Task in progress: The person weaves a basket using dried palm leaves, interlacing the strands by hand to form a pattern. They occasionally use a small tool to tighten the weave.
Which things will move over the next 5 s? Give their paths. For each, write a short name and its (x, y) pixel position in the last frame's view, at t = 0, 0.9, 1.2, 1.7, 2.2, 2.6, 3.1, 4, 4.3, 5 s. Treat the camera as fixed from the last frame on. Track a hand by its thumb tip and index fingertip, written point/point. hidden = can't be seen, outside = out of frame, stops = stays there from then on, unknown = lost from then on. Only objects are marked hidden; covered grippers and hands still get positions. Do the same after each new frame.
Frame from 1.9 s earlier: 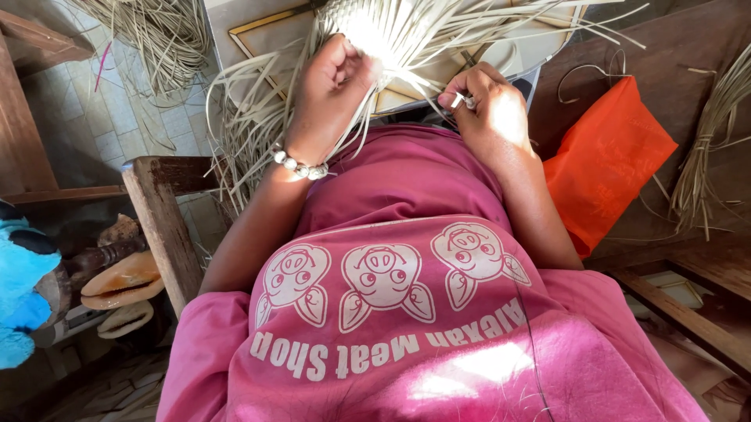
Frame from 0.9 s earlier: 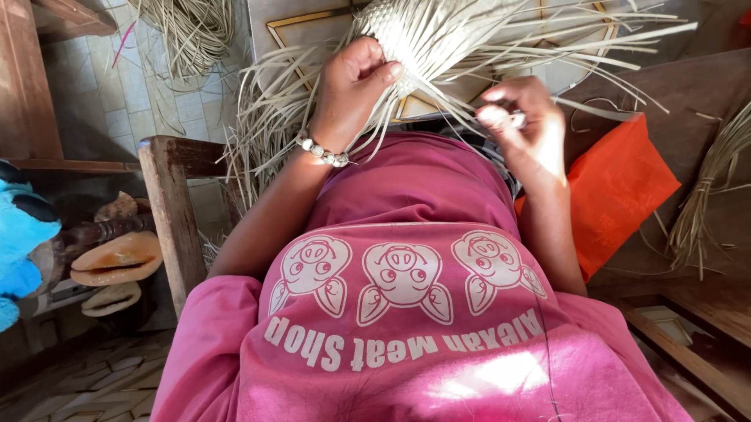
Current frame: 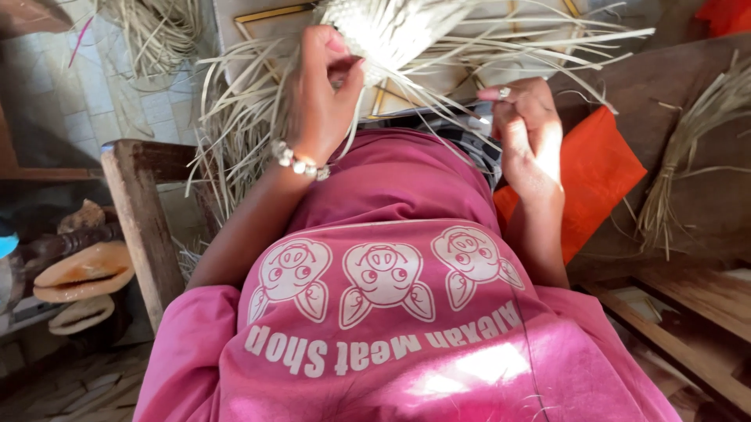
partly woven palm leaf basket: (378, 29) (380, 16) (378, 12) (378, 16) (380, 28) (383, 28) (386, 30) (383, 39) (382, 30) (401, 23)
small purple weaving tool: hidden (543, 245) (547, 267) (711, 272) (418, 89) hidden hidden hidden hidden hidden
left hand: (357, 64)/(343, 52) (377, 71)/(359, 42) (368, 62)/(356, 43) (354, 43)/(343, 37) (372, 64)/(347, 42) (377, 67)/(362, 55) (381, 70)/(366, 57) (385, 84)/(372, 75) (377, 59)/(356, 82) (389, 72)/(386, 61)
right hand: (511, 102)/(483, 102) (626, 329)/(630, 340) (621, 370)/(605, 373) (745, 305)/(723, 287) (397, 93)/(398, 79) (409, 86)/(406, 82) (415, 86)/(407, 79) (404, 93)/(398, 88) (401, 86)/(401, 85) (421, 78)/(427, 82)

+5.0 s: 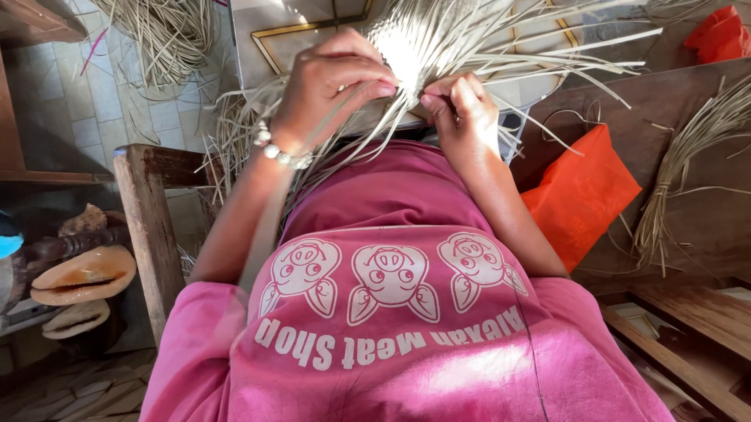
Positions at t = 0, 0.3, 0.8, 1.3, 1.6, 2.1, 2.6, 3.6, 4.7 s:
partly woven palm leaf basket: (411, 45) (407, 45) (408, 46) (411, 49) (409, 50) (408, 56) (405, 56) (420, 53) (384, 35)
small purple weaving tool: hidden hidden (448, 122) (442, 115) (438, 111) (432, 104) (433, 104) hidden hidden
left hand: (399, 88)/(397, 78) (384, 125)/(381, 118) (376, 117)/(368, 134) (381, 133)/(385, 128) (394, 125)/(399, 125) (406, 98)/(397, 110) (398, 99)/(396, 101) (408, 152)/(391, 167) (378, 73)/(371, 67)
right hand: (428, 95)/(433, 98) (424, 100)/(432, 93) (479, 85)/(483, 89) (436, 110)/(440, 112) (419, 116)/(425, 111) (422, 105)/(430, 97) (426, 105)/(433, 103) (434, 94)/(441, 96) (481, 104)/(466, 74)

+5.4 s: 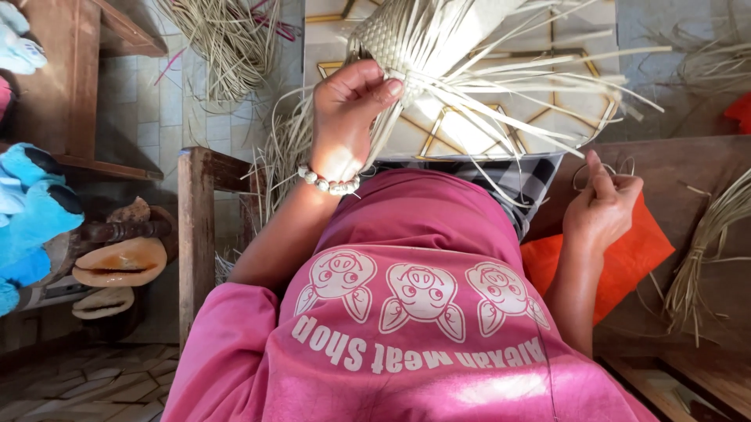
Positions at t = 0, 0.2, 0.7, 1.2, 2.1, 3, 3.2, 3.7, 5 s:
partly woven palm leaf basket: (408, 41) (418, 32) (442, 60) (448, 73) (464, 94) (460, 98) (457, 96) (457, 97) (463, 104)
left hand: (397, 90)/(384, 70) (400, 90)/(388, 68) (422, 95)/(411, 86) (430, 105)/(411, 118) (442, 111)/(432, 132) (450, 130)/(436, 138) (448, 127)/(436, 132) (441, 117)/(433, 142) (448, 131)/(427, 151)
right hand: (601, 182)/(591, 154) (602, 182)/(594, 157) (595, 184)/(593, 159) (698, 183)/(718, 171) (469, 139)/(467, 130) (463, 142)/(467, 143) (465, 141)/(466, 140) (462, 140)/(463, 134) (463, 151)/(456, 156)

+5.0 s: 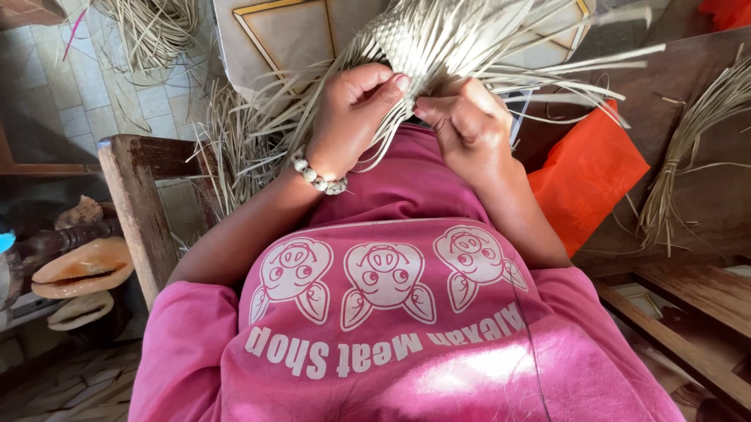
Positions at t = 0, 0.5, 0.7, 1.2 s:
partly woven palm leaf basket: (420, 41) (428, 28) (431, 26) (433, 24)
left hand: (406, 79)/(384, 109) (395, 87)/(412, 68) (404, 87)/(429, 87) (397, 82)/(413, 83)
right hand: (426, 103)/(420, 111) (427, 94)/(437, 83) (427, 94)/(440, 86) (428, 95)/(444, 86)

